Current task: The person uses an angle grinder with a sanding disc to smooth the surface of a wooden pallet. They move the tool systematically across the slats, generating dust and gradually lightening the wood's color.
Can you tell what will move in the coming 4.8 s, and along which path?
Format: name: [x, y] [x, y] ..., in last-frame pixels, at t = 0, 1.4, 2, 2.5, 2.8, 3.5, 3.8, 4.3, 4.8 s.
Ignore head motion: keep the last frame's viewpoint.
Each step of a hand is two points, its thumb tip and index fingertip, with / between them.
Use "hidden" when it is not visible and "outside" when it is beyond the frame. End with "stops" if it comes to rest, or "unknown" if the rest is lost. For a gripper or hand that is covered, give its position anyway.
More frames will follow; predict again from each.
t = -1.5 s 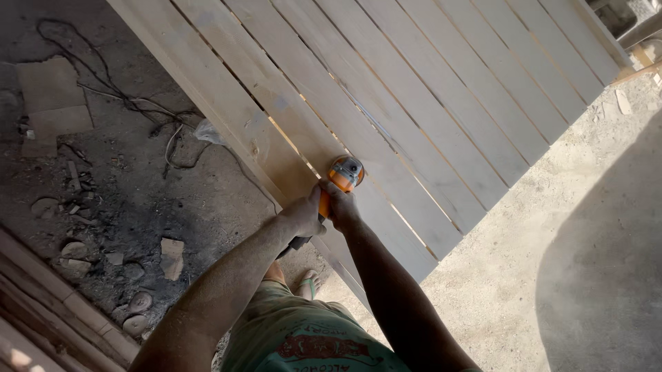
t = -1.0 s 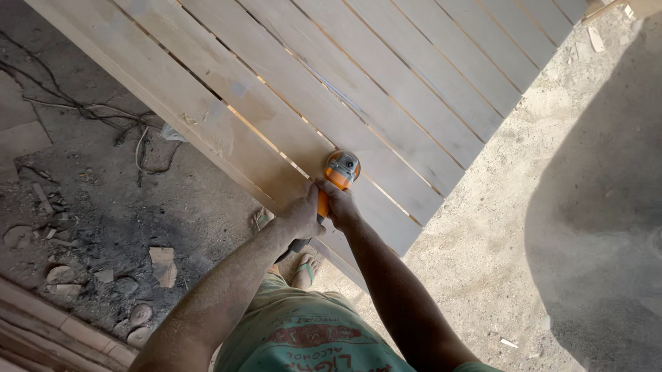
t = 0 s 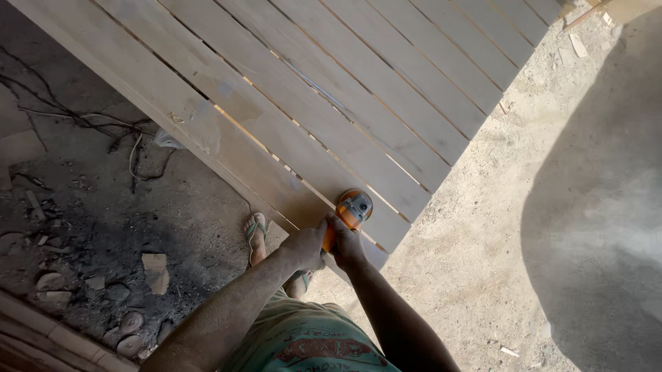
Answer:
orange and black corded angle grinder: [342, 222] [323, 211] [177, 83] [291, 154] [366, 231] [359, 216] [366, 213] [421, 269] [377, 216]
left hand: [319, 265]/[321, 217] [302, 257]/[302, 208] [173, 136]/[154, 86] [267, 198]/[268, 145] [338, 260]/[351, 216] [308, 221]/[313, 192] [237, 121]/[244, 82] [249, 121]/[247, 74] [233, 113]/[244, 87]
right hand: [333, 216]/[331, 217] [317, 203]/[315, 206] [160, 77]/[172, 89] [278, 145]/[282, 151] [363, 218]/[358, 219] [355, 204]/[357, 207] [365, 199]/[370, 204] [424, 254]/[422, 260] [375, 203]/[373, 210]

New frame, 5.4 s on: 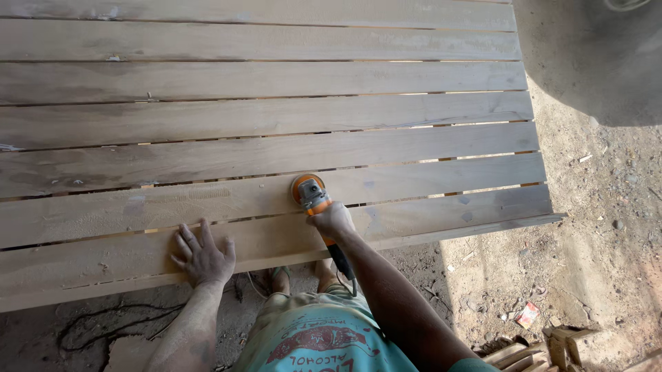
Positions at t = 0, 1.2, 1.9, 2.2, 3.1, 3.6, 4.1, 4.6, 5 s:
orange and black corded angle grinder: [324, 219] [406, 202] [372, 214] [423, 206] [347, 225] [440, 216] [337, 217] [301, 218] [400, 208]
left hand: [228, 238]/[200, 219] [236, 236]/[208, 217] [242, 236]/[226, 212] [234, 241]/[215, 216] [208, 232]/[184, 214] [203, 235]/[176, 217] [197, 242]/[184, 221] [150, 238]/[140, 214] [159, 237]/[145, 214]
right hand: [309, 221]/[320, 217] [396, 192]/[404, 192] [359, 207]/[367, 204] [412, 194]/[418, 195] [333, 228]/[343, 227] [430, 203]/[437, 206] [320, 219]/[331, 217] [288, 218]/[301, 219] [390, 202]/[399, 206]

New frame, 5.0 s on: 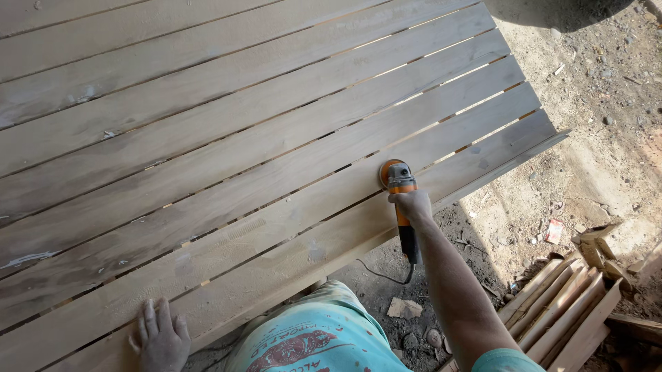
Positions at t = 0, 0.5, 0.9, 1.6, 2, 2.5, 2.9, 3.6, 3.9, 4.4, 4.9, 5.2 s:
orange and black corded angle grinder: [402, 203] [386, 200] [290, 255] [430, 189] [348, 219] [295, 244] [383, 197] [414, 199] [334, 240] [246, 268] [350, 210] [416, 167]
left hand: [182, 313]/[160, 295] [182, 314]/[164, 295] [180, 314]/[163, 295] [182, 320]/[163, 302] [189, 318]/[163, 300] [191, 315]/[169, 294] [179, 326]/[152, 309] [209, 308]/[175, 299] [214, 312]/[194, 295] [135, 352]/[107, 334] [134, 338]/[87, 332] [203, 285]/[172, 276]
right hand: [391, 200]/[400, 200] [374, 198]/[384, 200] [283, 258]/[297, 250] [417, 178]/[425, 179] [335, 221]/[344, 218] [281, 253]/[293, 246] [371, 197]/[379, 191] [404, 198]/[411, 198] [320, 244]/[333, 242] [232, 284]/[248, 271] [337, 210]/[348, 208] [403, 168]/[413, 169]

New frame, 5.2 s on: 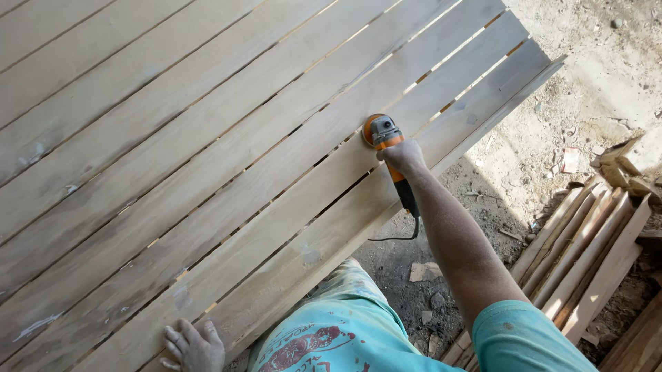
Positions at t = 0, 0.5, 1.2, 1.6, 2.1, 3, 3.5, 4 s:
orange and black corded angle grinder: [393, 155] [493, 77] [537, 56] [433, 134] [276, 283] [350, 200] [463, 107] [548, 54]
left hand: [209, 321]/[177, 318] [310, 232]/[288, 216] [307, 246]/[284, 227] [305, 266]/[286, 245] outside/[137, 361] [230, 317]/[209, 293] [289, 253]/[245, 241] [324, 229]/[286, 224]
right hand: [379, 160]/[391, 157] [479, 75]/[491, 76] [525, 49]/[542, 51] [420, 132]/[428, 128] [258, 287]/[270, 275] [335, 200]/[348, 195] [450, 108]/[459, 104] [533, 55]/[541, 57]

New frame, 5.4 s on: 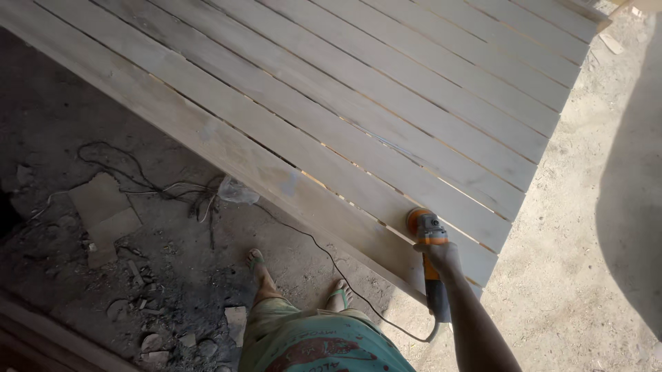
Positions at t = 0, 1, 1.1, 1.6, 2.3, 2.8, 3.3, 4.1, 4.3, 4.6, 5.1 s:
orange and black corded angle grinder: [433, 255] [267, 122] [262, 116] [235, 97] [143, 44] outside [155, 41] [158, 27] [130, 2] [151, 27] [254, 85]
left hand: [237, 322]/[228, 318] [159, 314]/[162, 322] [172, 312]/[177, 322] [144, 292]/[145, 295] [94, 240]/[104, 249] outside outside [96, 15]/outside outside [100, 15]/outside [123, 26]/[150, 11]
right hand: [415, 246]/[422, 246] [250, 121]/[259, 117] [245, 119]/[254, 115] [222, 103]/[229, 99] [127, 50]/[140, 46] outside [142, 40]/[157, 46] [148, 18]/[160, 30] outside/[134, 8] [150, 13]/[158, 31] [251, 74]/[258, 86]

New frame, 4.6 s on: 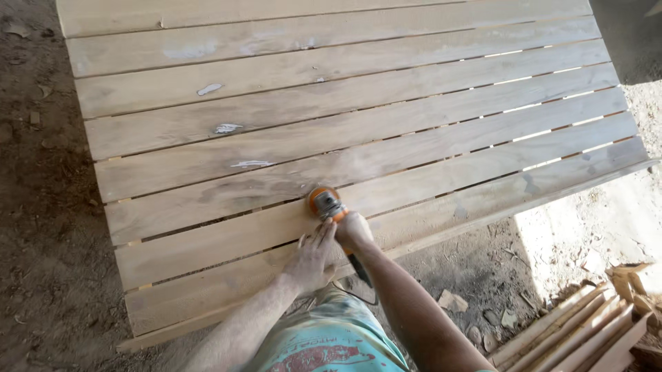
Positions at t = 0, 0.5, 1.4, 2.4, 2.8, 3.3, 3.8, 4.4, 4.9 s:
orange and black corded angle grinder: [338, 226] [438, 186] [316, 257] [451, 226] [348, 247] [314, 244] [378, 232] [297, 241] [342, 230]
left hand: [333, 266]/[330, 221] [330, 251]/[322, 216] [289, 297]/[297, 253] [264, 269]/[256, 236] [188, 210]/[162, 183] [192, 212]/[169, 183] [188, 214]/[161, 182] [174, 216]/[165, 180] [171, 218]/[162, 180]
right hand: [327, 218]/[339, 223] [427, 180]/[436, 183] [302, 258]/[314, 258] [440, 216]/[447, 221] [338, 247]/[348, 248] [301, 248]/[316, 247] [364, 224]/[373, 227] [284, 246]/[297, 243] [328, 228]/[341, 228]

